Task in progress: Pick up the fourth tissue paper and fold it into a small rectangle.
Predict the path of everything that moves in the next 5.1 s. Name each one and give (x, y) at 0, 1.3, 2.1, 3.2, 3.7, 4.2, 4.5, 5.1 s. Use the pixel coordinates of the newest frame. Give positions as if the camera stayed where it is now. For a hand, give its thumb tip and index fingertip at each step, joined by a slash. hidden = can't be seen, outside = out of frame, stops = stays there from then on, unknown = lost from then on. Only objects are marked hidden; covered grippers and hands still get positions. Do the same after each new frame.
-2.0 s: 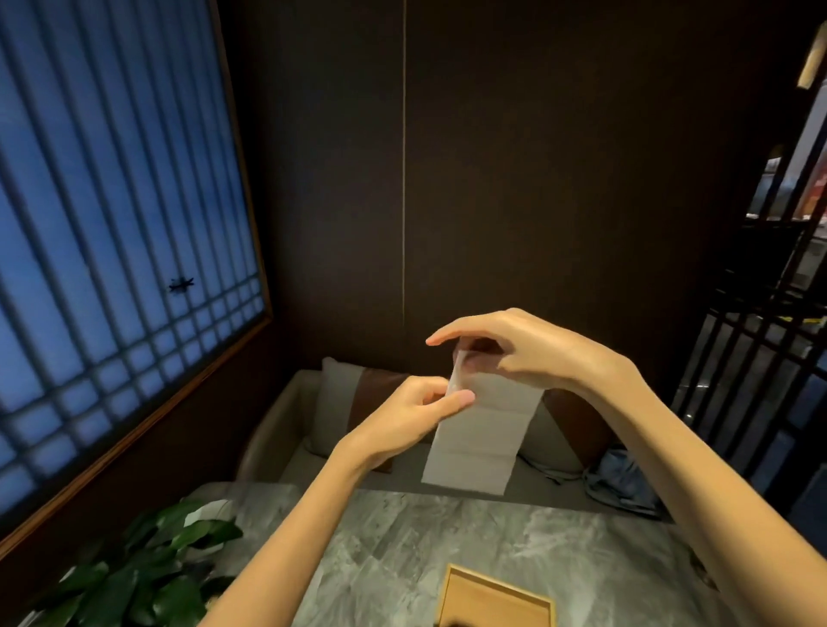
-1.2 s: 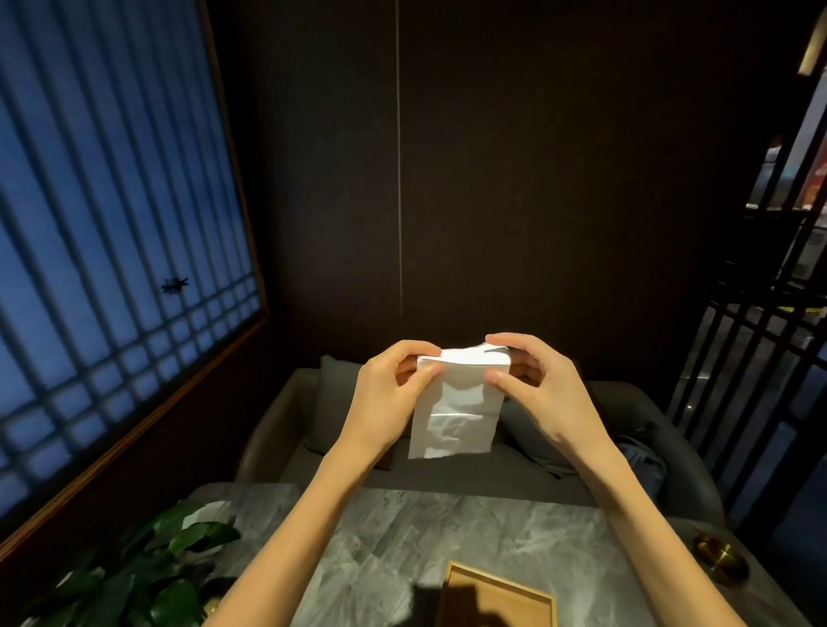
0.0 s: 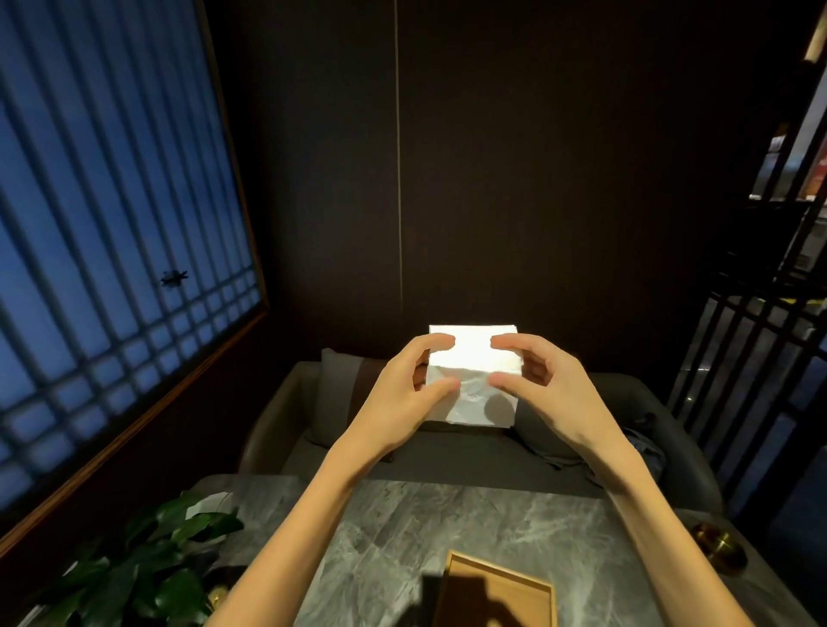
white tissue paper: (473, 374) (471, 365) (482, 359) (448, 382) (462, 382) (463, 407) (472, 395) (460, 402)
left hand: (459, 376)/(457, 337) (445, 351)/(447, 339) (454, 344)/(446, 340) (437, 356)/(445, 348) (450, 356)/(448, 352) (451, 361)/(455, 388) (456, 388)/(460, 383) (442, 377)/(438, 370)
right hand: (488, 370)/(490, 341) (510, 362)/(507, 349) (482, 363)/(511, 303) (456, 381)/(448, 373) (474, 380)/(466, 380) (483, 374)/(476, 383) (497, 369)/(483, 378) (483, 370)/(469, 381)

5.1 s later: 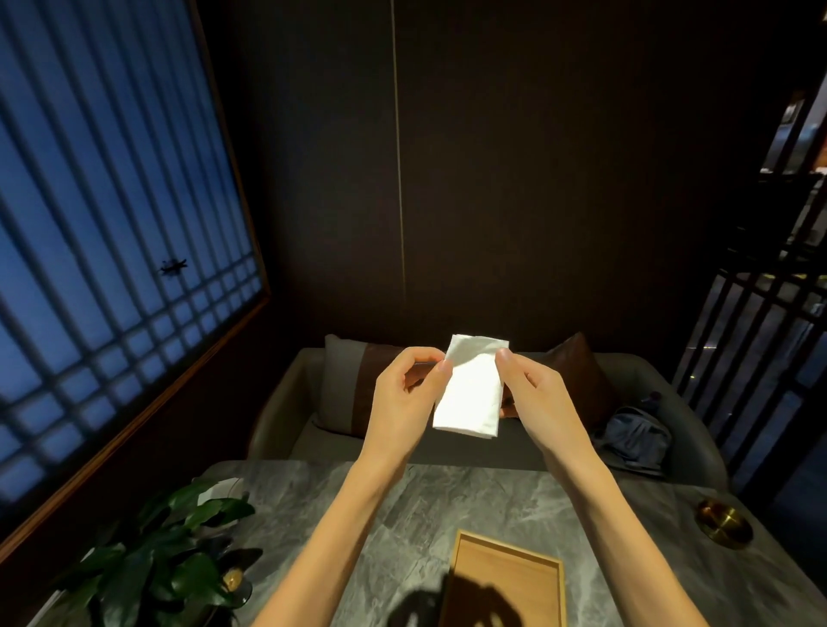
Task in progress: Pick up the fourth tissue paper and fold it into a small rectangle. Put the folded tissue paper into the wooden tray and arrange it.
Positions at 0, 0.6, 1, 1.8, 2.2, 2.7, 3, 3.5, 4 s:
white tissue paper: (470, 385) (459, 405) (480, 487) outside outside outside outside outside (501, 616)
stack of folded white tissues: hidden hidden outside hidden hidden hidden outside outside (501, 608)
left hand: (451, 361)/(447, 354) (438, 370)/(443, 368) (463, 504)/(475, 490) outside outside outside outside outside (486, 619)/(479, 605)
right hand: (494, 353)/(479, 364) (469, 396)/(463, 388) (490, 515)/(493, 477) outside outside outside outside outside outside/(523, 622)

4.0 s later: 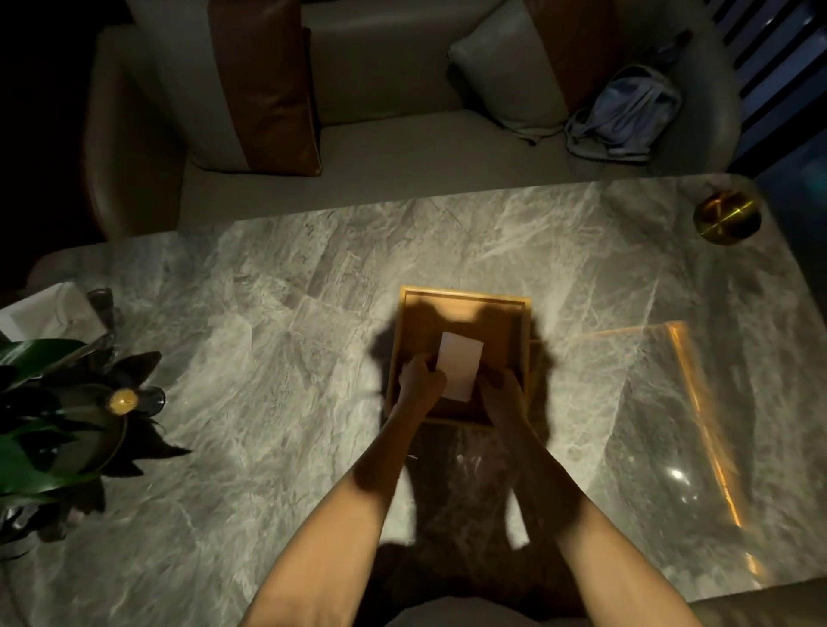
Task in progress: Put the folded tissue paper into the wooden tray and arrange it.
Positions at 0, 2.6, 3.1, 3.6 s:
white tissue paper: (457, 366) (468, 380) stops
stack of folded white tissues: (457, 368) (469, 383) stops

